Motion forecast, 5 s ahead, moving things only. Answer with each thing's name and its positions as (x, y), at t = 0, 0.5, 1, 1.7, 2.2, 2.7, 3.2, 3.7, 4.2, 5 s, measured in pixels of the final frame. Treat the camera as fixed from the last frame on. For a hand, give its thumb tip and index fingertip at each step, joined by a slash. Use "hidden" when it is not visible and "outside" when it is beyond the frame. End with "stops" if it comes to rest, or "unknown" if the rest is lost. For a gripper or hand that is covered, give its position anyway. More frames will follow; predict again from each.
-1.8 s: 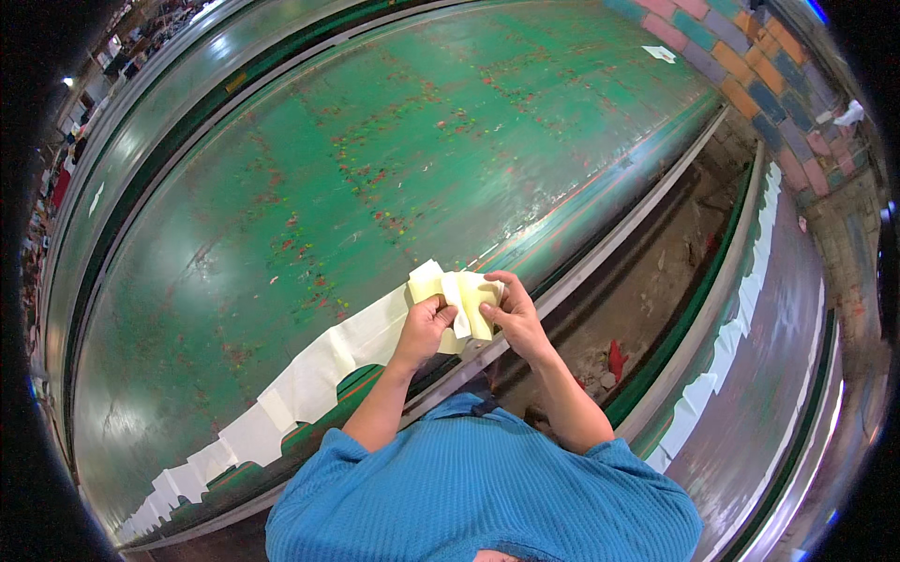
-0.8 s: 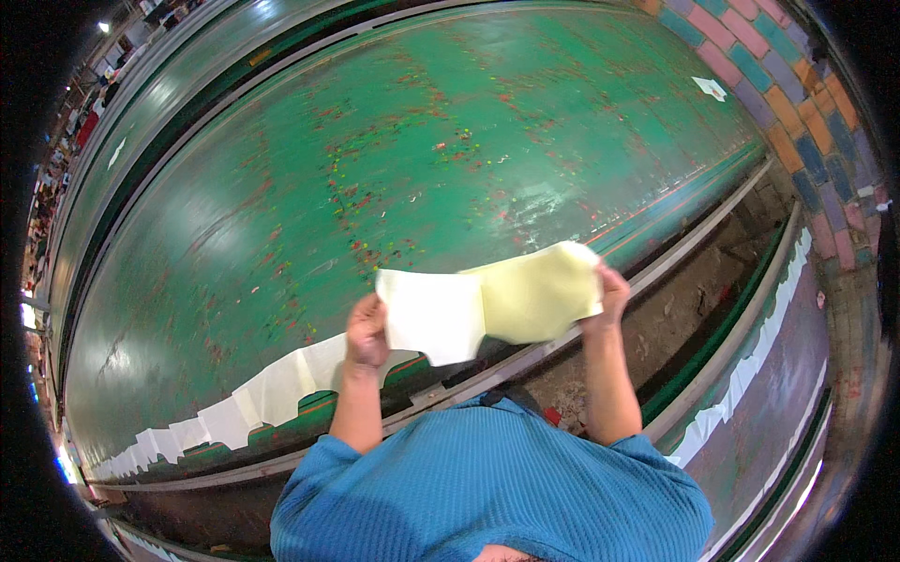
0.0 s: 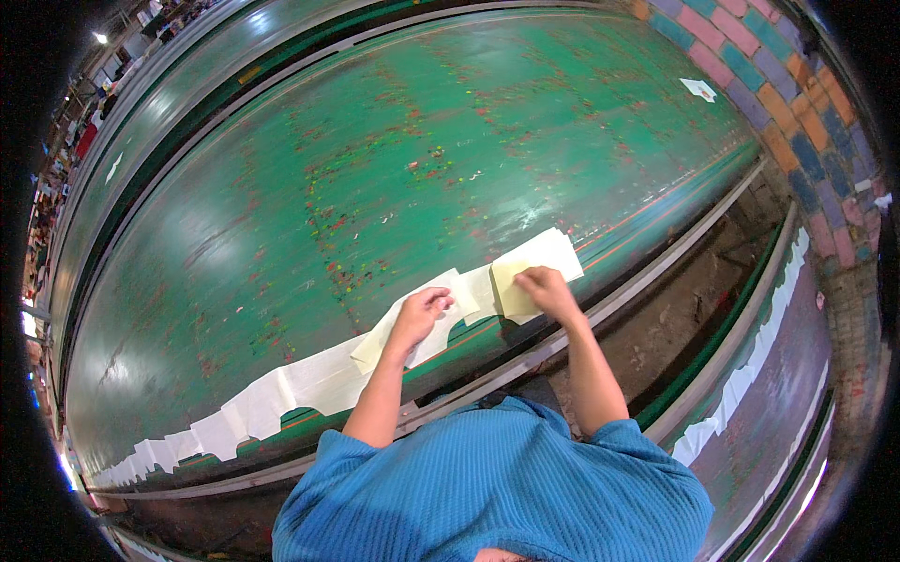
stack of pale yellow fabric pieces: (534, 273) (582, 254) (613, 242) (709, 171) (662, 196) (685, 180) (690, 172) (700, 164) (739, 136) (732, 154)
cream fabric piece: (401, 326) (418, 318) (418, 318) (418, 318) hidden hidden hidden hidden hidden hidden
cream fabric piece: hidden hidden hidden (486, 243) (523, 252) (528, 270) stops
cream fabric piece: hidden hidden hidden hidden hidden hidden hidden (678, 164) (683, 148) (702, 166)
left hand: (444, 301)/(448, 293) (600, 264)/(584, 262) (620, 243)/(613, 249) (574, 193)/(573, 201) (623, 206)/(619, 207) (694, 194)/(685, 193) (684, 170)/(681, 177) (678, 152)/(680, 157) (691, 140)/(691, 146) (738, 167)/(732, 167)
right hand: (517, 278)/(520, 277) (602, 253)/(593, 239) (636, 237)/(628, 232) (712, 162)/(707, 165) (663, 197)/(657, 198) (694, 182)/(687, 175) (696, 163)/(688, 153) (707, 149)/(702, 148) (739, 131)/(738, 133) (740, 160)/(734, 157)

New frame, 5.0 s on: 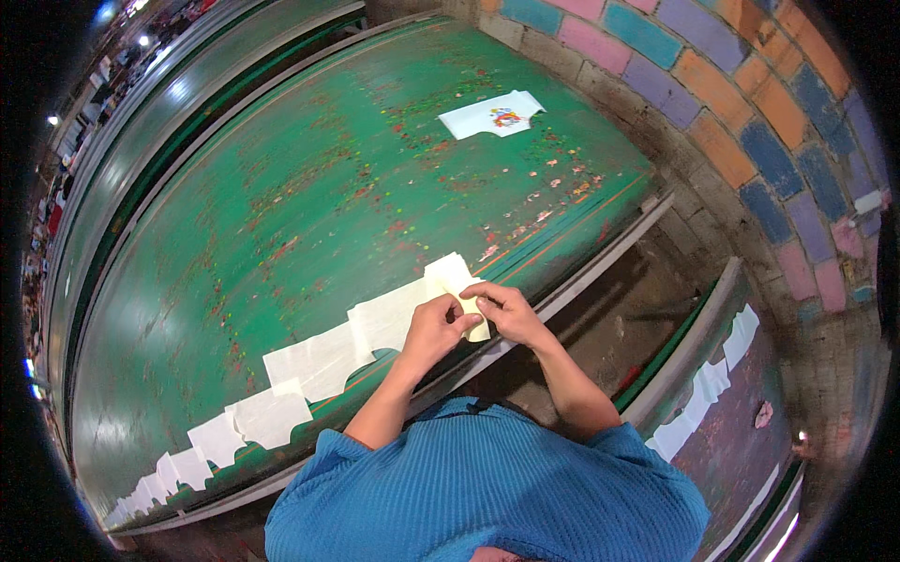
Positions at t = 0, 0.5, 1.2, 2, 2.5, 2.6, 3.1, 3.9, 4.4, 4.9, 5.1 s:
stack of pale yellow fabric pieces: (458, 291) (500, 279) (640, 163) (587, 184) (651, 154) (658, 146) (678, 138) (636, 97) (620, 71) (577, 37) (555, 22)
cream fabric piece: hidden hidden (398, 261) (502, 245) stops
cream fabric piece: hidden hidden hidden hidden hidden hidden hidden (637, 110) (629, 90) (584, 56) (563, 37)
left hand: (473, 317)/(457, 320) (495, 283)/(492, 294) (399, 251)/(402, 243) (553, 201)/(549, 208) (662, 157)/(651, 157) (674, 151)/(664, 153) (677, 132)/(671, 136) (637, 115)/(637, 117) (625, 94)/(623, 92) (581, 54)/(578, 55) (554, 32)/(550, 33)
right hand: (477, 302)/(467, 295) (517, 277)/(512, 264) (645, 153)/(637, 150) (590, 182)/(583, 182) (660, 151)/(648, 139) (674, 146)/(664, 133) (681, 132)/(677, 133) (629, 83)/(630, 88) (612, 53)/(608, 58) (569, 23)/(563, 27) (549, 10)/(544, 14)

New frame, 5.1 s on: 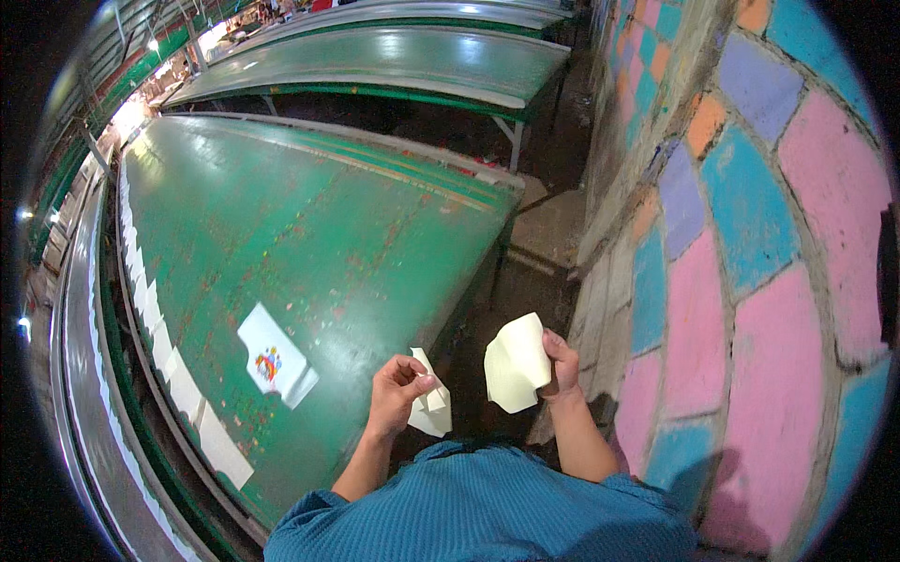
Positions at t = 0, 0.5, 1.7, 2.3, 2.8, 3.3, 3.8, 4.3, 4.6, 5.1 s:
stack of pale yellow fabric pieces: (516, 362) (568, 262) (526, 120) (496, 97) (469, 109) (385, 126) (370, 178) (353, 168) (341, 141) (328, 135)
cream fabric piece: (429, 398) (510, 282) (522, 128) (505, 100) (501, 115) (483, 169) (445, 220) (439, 213) stops
left hand: (433, 377)/(422, 370) (490, 292)/(493, 286) (526, 131)/(523, 131) (510, 101)/(501, 103) (512, 115)/(498, 125) (490, 158)/(479, 167) (402, 203)/(391, 214) (404, 195)/(398, 199) (352, 139)/(352, 143) (327, 137)/(332, 139)
right hand: (547, 334)/(526, 331) (587, 237)/(572, 236) (523, 104)/(514, 109) (489, 86)/(483, 95) (451, 100)/(453, 108) (354, 110)/(357, 114) (388, 195)/(387, 203) (333, 160)/(333, 164) (335, 138)/(327, 145) (321, 128)/(314, 135)

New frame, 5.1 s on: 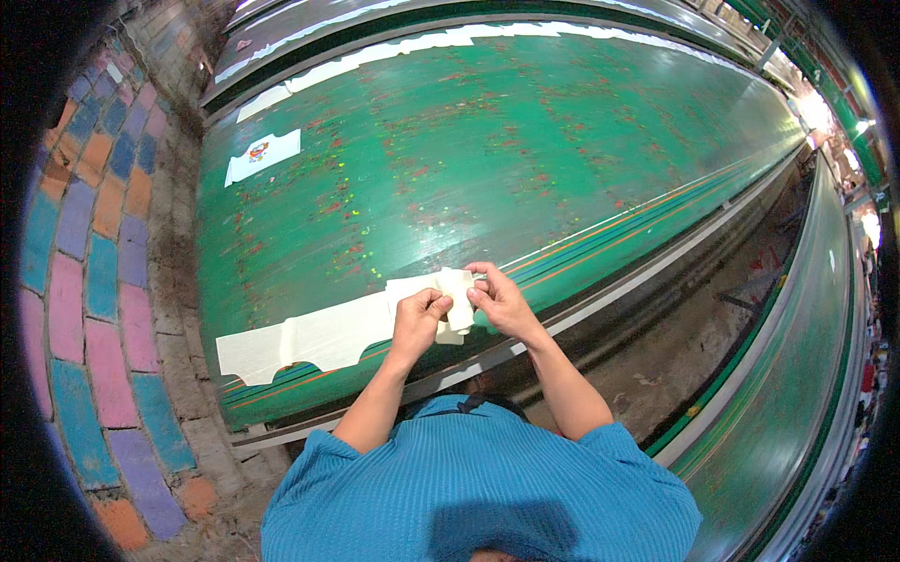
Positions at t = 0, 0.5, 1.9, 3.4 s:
stack of pale yellow fabric pieces: (447, 301) (481, 282) (595, 207) hidden
cream fabric piece: hidden (423, 295) (441, 282) (441, 282)
left hand: (449, 298)/(448, 307) (462, 279)/(462, 290) (586, 226)/(579, 226) (630, 203)/(625, 203)
right hand: (470, 291)/(464, 273) (498, 271)/(494, 274) (607, 212)/(604, 198) (663, 217)/(655, 205)

